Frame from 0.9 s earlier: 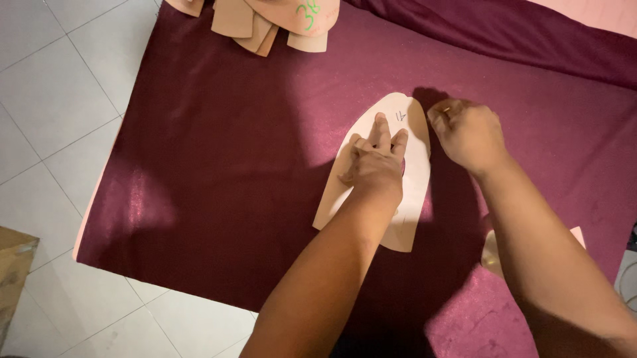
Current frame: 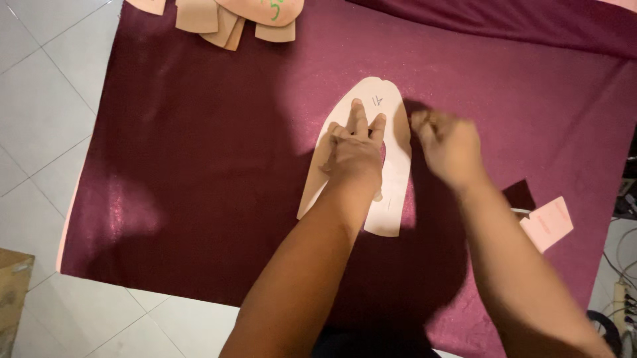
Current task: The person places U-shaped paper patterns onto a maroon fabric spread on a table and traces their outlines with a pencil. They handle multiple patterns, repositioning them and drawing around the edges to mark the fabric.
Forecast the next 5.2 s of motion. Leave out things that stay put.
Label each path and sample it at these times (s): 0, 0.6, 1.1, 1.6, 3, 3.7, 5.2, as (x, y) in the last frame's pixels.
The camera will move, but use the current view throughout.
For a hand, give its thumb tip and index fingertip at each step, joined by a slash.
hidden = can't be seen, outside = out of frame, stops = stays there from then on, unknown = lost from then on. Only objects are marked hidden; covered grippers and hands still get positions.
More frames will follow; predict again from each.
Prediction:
thin gold tracing pen: (426, 119) (414, 193) (417, 193) (419, 168) (419, 183) (406, 232) (397, 234)
left hand: (372, 205)/(383, 116) (373, 204)/(381, 111) (372, 202)/(380, 112) (370, 204)/(378, 112) (372, 202)/(379, 111) (369, 198)/(370, 116) (378, 210)/(375, 118)
right hand: (421, 123)/(420, 121) (413, 188)/(418, 190) (415, 197)/(414, 195) (417, 177)/(416, 175) (417, 190)/(416, 185) (405, 235)/(405, 228) (391, 235)/(392, 230)

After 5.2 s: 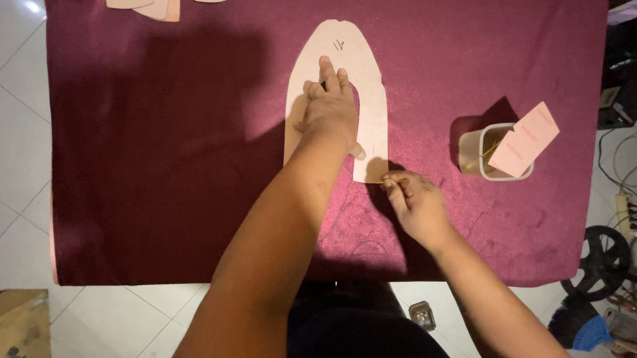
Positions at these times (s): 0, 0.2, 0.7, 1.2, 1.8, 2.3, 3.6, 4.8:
thin gold tracing pen: (388, 182) (380, 182) (376, 185) (398, 182) (394, 183) (375, 168) (515, 186) (473, 123)
left hand: (363, 162)/(341, 68) (362, 161)/(341, 67) (364, 162)/(340, 66) (360, 163)/(340, 69) (359, 163)/(339, 69) (353, 144)/(338, 66) (332, 164)/(315, 120) (333, 253)/(317, 231)
right hand: (383, 185)/(383, 180) (374, 186)/(373, 180) (370, 188)/(372, 181) (395, 187)/(395, 182) (392, 188)/(390, 182) (372, 172)/(370, 164) (504, 184)/(505, 175) (505, 104)/(492, 107)

